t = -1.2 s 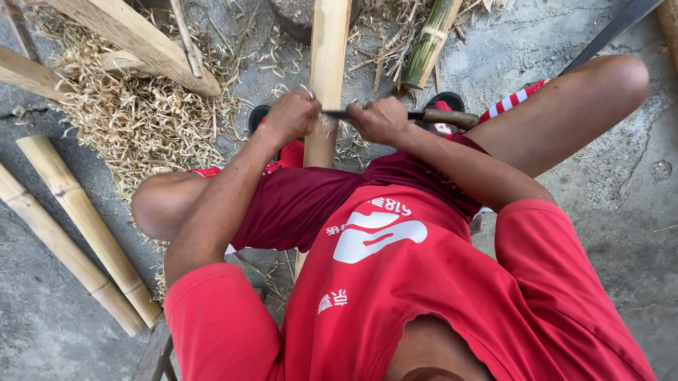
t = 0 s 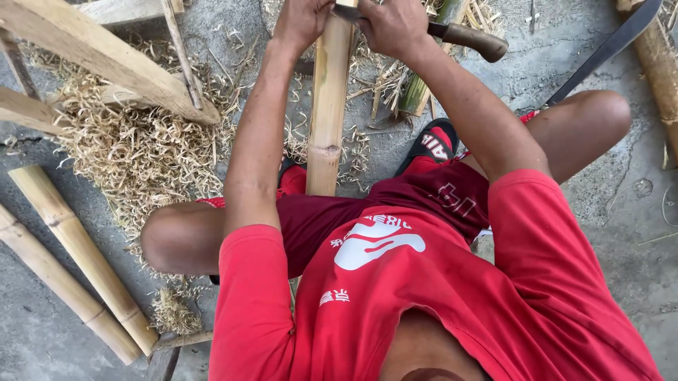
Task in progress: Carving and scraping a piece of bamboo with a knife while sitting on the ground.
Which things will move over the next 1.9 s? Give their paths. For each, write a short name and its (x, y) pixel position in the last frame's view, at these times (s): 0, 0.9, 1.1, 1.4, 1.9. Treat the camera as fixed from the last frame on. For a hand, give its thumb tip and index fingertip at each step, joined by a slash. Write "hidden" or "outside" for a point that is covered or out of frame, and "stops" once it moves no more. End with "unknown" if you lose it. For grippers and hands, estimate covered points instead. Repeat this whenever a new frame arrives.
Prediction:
knife with wooden handle: (420, 26) (399, 102) (396, 115) (386, 140) (385, 146)
right hand: (358, 20)/(366, 14) (340, 100)/(352, 93) (337, 113)/(348, 107) (329, 140)/(343, 135) (341, 163)/(338, 154)

